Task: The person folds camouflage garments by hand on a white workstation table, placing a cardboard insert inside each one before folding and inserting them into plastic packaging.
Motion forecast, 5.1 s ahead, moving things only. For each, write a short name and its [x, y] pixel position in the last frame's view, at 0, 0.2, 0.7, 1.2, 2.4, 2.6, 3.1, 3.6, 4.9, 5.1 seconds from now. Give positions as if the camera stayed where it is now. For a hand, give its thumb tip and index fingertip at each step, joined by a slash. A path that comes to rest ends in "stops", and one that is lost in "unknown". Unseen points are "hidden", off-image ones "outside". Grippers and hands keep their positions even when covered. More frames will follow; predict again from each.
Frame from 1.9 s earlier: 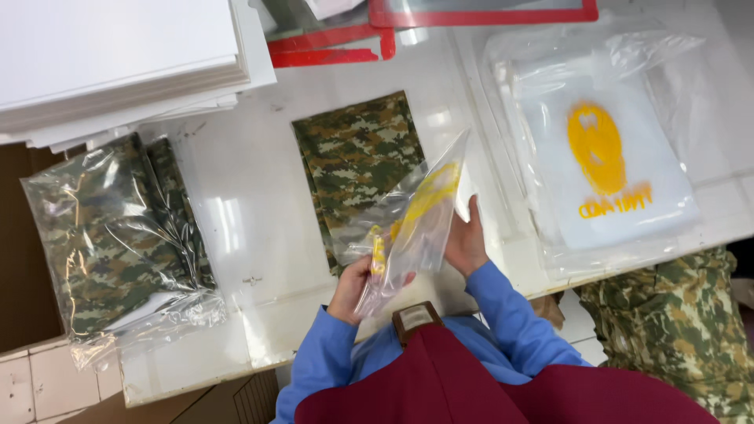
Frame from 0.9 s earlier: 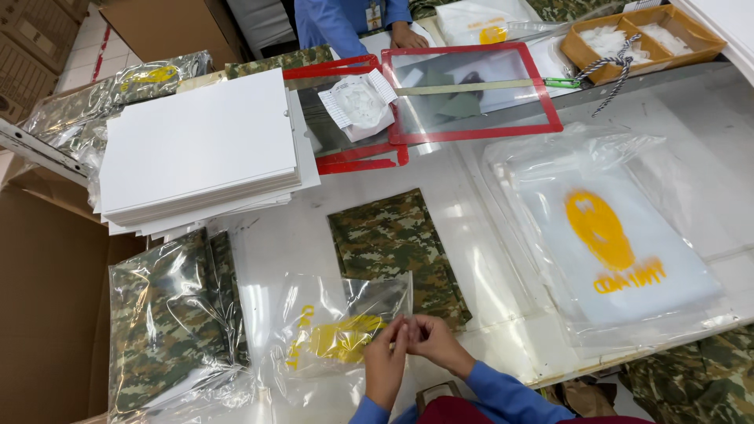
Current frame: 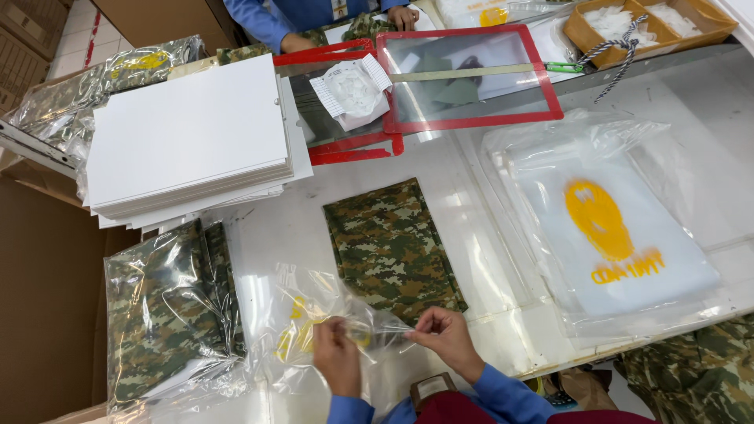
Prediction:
clear plastic bag with yellow emblem: [330, 330] [326, 328] [366, 301] [343, 256] [358, 204] [341, 220] [331, 216] [357, 212] [352, 411] [252, 391]
folded camouflage garment: [392, 253] [392, 253] [392, 253] [392, 253] [395, 287] [399, 292] [398, 294] [397, 299] outside [253, 405]
left hand: [340, 342]/[344, 331] [349, 329]/[349, 321] [333, 356]/[336, 336] [320, 338]/[317, 320] [334, 270]/[313, 246] [347, 319]/[311, 277] [391, 215]/[388, 205] [354, 266]/[353, 236] outside outside
right hand: [406, 340]/[419, 339] [402, 348]/[405, 321] [461, 294]/[451, 288] [439, 279]/[442, 269] [411, 206]/[407, 205] [417, 223]/[426, 209] [414, 234]/[416, 225] [423, 233]/[420, 231] [414, 268]/[412, 269] [293, 262]/[276, 279]

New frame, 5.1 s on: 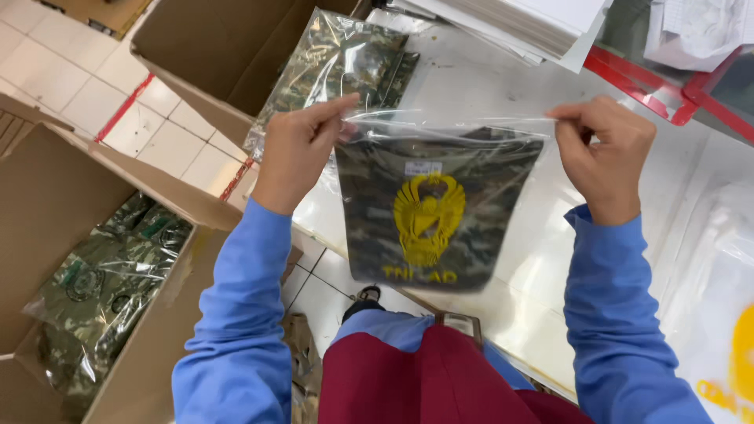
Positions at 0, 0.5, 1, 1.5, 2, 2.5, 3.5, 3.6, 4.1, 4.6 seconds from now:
clear plastic bag with yellow emblem: [432, 203] [358, 97] [329, 105] stops
folded camouflage garment: [432, 212] [364, 86] [335, 98] stops
camouflage T-shirt: outside outside outside outside outside outside outside outside outside [542, 282]
left hand: [338, 131]/[359, 110] [282, 144]/[289, 132] [357, 231]/[346, 195] [452, 355]/[485, 335] [527, 405]/[555, 393] [534, 416]/[553, 412] outside outside outside [457, 94]/[493, 64]
right hand: [582, 132]/[555, 133] [395, 152]/[391, 144] [435, 339]/[432, 331] outside outside outside outside outside outside outside

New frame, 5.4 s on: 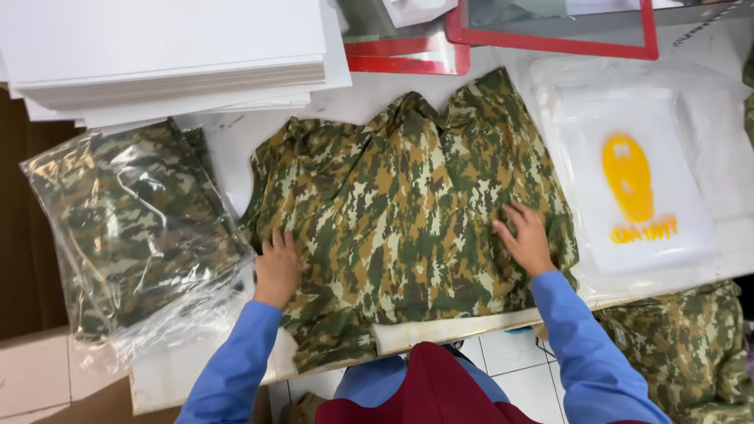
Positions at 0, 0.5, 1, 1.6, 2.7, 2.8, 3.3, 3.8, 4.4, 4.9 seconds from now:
camouflage T-shirt: [406, 218] [389, 212] [394, 198] [388, 176] [433, 210] [435, 208] [423, 216] [432, 200] [435, 199] [449, 208]
left hand: [306, 265]/[291, 233] [274, 115]/[273, 94] [240, 137]/[233, 131] [303, 338]/[310, 298] [334, 119]/[307, 92] [345, 135]/[318, 107] [344, 142]/[302, 121] [342, 121]/[320, 122] [363, 244]/[328, 229] [332, 72]/[296, 39]
right hand: [493, 225]/[500, 206] [456, 91]/[471, 71] [477, 78]/[490, 62] [567, 235]/[576, 243] [514, 232]/[516, 215] [521, 195]/[524, 180] [494, 110]/[491, 101] [531, 123]/[543, 94] [592, 229]/[608, 220] [488, 254]/[489, 230]

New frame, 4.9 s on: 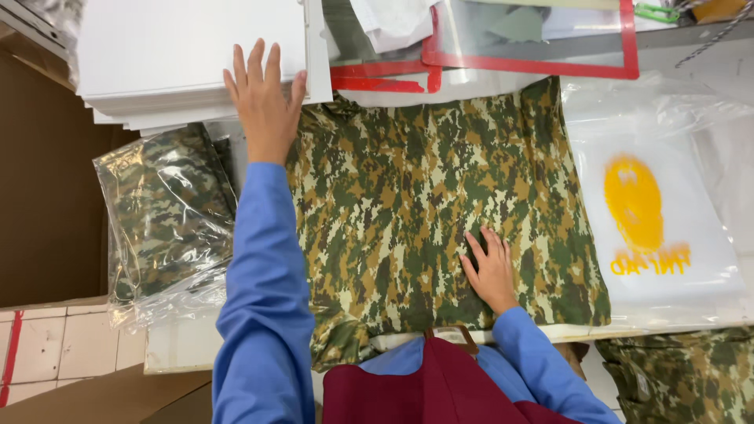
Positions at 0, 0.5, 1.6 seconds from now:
white cardboard insert sheet: [188, 38] [183, 25] [391, 249]
left hand: [304, 80]/[277, 55] [279, 43]/[265, 56] [445, 320]/[448, 301]
right hand: [463, 260]/[467, 237] [461, 261]/[466, 240] [448, 271]/[454, 258]

